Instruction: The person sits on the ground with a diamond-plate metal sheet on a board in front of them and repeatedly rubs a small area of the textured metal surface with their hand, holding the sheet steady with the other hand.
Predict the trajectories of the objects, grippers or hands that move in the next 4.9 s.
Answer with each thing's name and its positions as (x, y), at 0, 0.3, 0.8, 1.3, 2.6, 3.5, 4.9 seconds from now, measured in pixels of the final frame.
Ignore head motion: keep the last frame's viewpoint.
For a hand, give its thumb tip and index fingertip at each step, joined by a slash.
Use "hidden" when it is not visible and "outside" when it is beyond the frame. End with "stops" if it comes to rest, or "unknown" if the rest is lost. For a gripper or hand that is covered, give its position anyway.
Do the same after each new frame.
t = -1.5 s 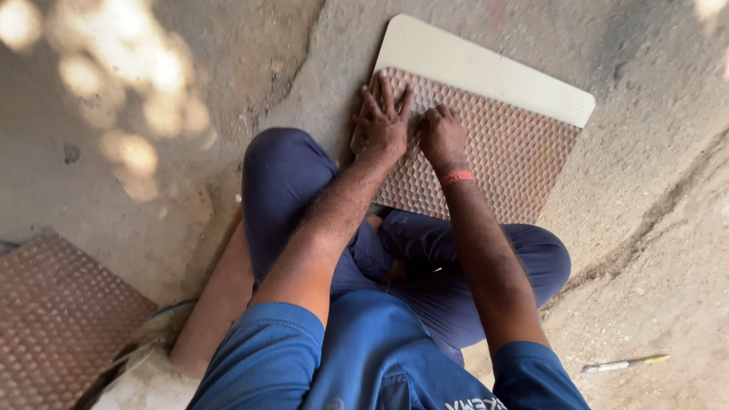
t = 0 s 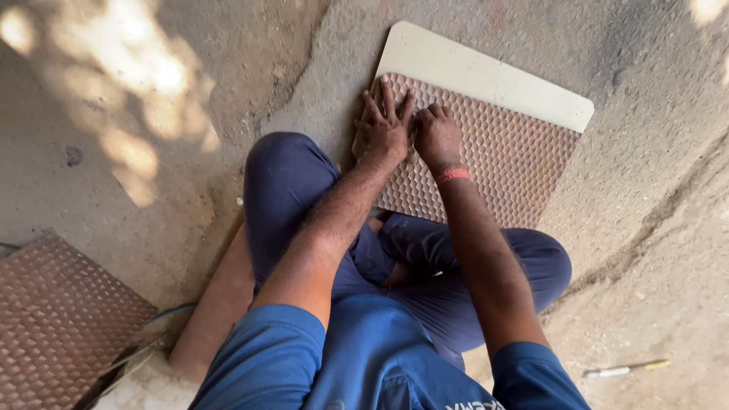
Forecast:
small abrasive piece: (415, 121) (422, 117) (417, 116) (418, 122) (412, 124) (418, 133) (390, 116)
left hand: (409, 155)/(412, 90) (412, 162)/(410, 92) (410, 163)/(410, 93) (409, 160)/(411, 92) (409, 160)/(410, 90) (407, 137)/(412, 88) (399, 121)/(392, 114)
right hand: (415, 120)/(420, 118) (428, 125)/(422, 126) (429, 133)/(421, 130) (427, 137)/(417, 136) (416, 127)/(419, 126) (419, 136)/(418, 135) (408, 205)/(443, 170)

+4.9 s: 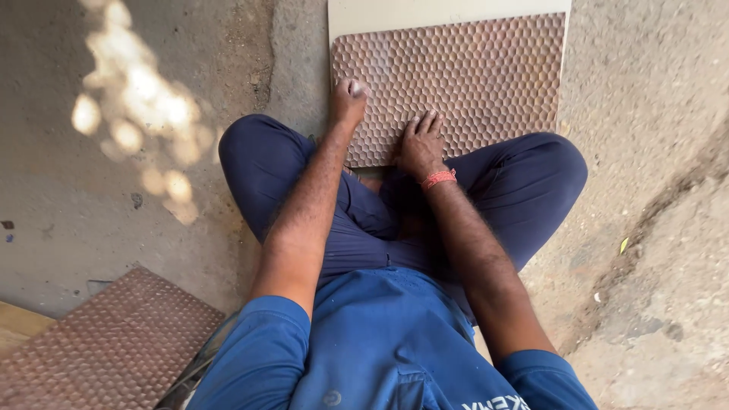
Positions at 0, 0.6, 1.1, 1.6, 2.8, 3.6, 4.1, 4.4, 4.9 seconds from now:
small abrasive piece: (355, 88) hidden hidden hidden hidden (379, 80) stops
left hand: (364, 89)/(357, 85) (368, 88)/(366, 83) (364, 95)/(364, 86) (365, 92)/(367, 86) (365, 87)/(367, 78) (381, 87)/(379, 81) (381, 93)/(378, 85) (383, 93)/(380, 86) (383, 90)/(380, 80)
right hand: (394, 162)/(417, 117) (394, 159)/(411, 128) (396, 159)/(413, 128) (395, 169)/(417, 128) (389, 183)/(417, 125) stops

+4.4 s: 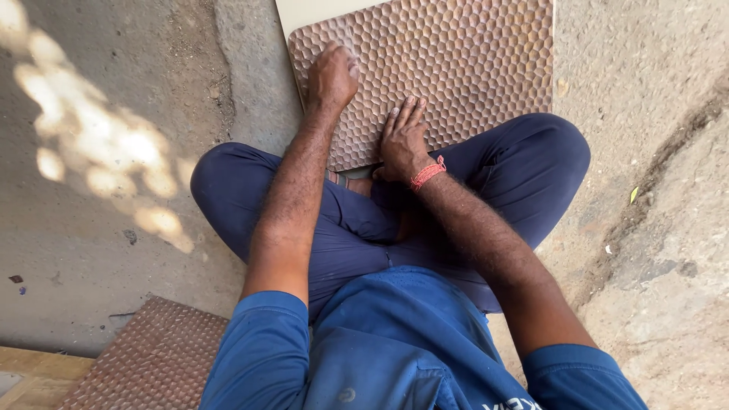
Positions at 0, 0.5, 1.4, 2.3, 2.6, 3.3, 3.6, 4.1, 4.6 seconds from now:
small abrasive piece: (352, 63) (351, 61) (335, 47) (357, 61) (358, 61) (352, 59) (343, 58) hidden hidden
left hand: (353, 72)/(349, 65) (352, 69)/(346, 58) (343, 46)/(332, 47) (355, 74)/(351, 67) (349, 74)/(347, 63) (354, 69)/(347, 60) (345, 59)/(342, 57) (352, 82)/(344, 75) (353, 79)/(345, 68)

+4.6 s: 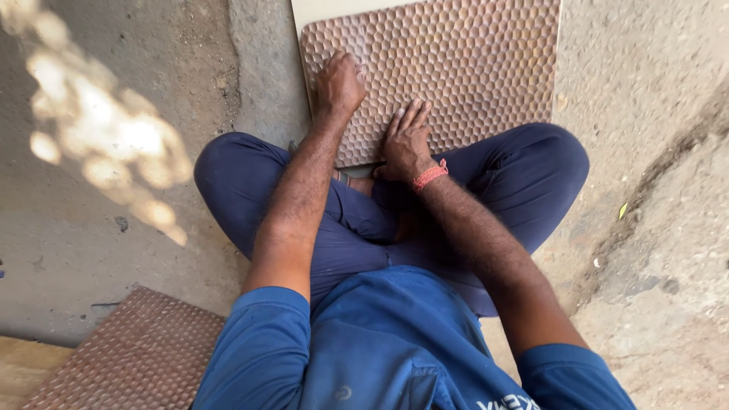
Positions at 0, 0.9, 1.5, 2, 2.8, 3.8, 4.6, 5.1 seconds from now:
left hand: (359, 78)/(352, 67) (355, 80)/(353, 70) (361, 72)/(358, 65) (359, 74)/(354, 66) (368, 71)/(364, 68) (366, 69)/(362, 64) (371, 64)/(367, 62) (365, 68)/(359, 57)

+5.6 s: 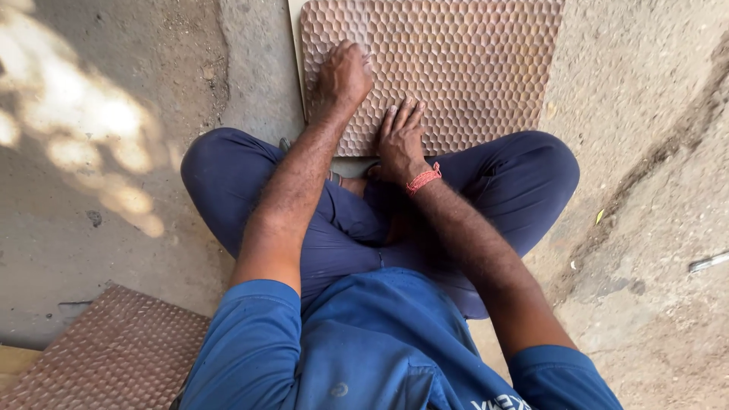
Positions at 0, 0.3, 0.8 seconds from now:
small abrasive piece: (367, 59) (349, 50) hidden
left hand: (365, 69)/(360, 59) (352, 50)/(346, 46) (356, 66)/(353, 57)

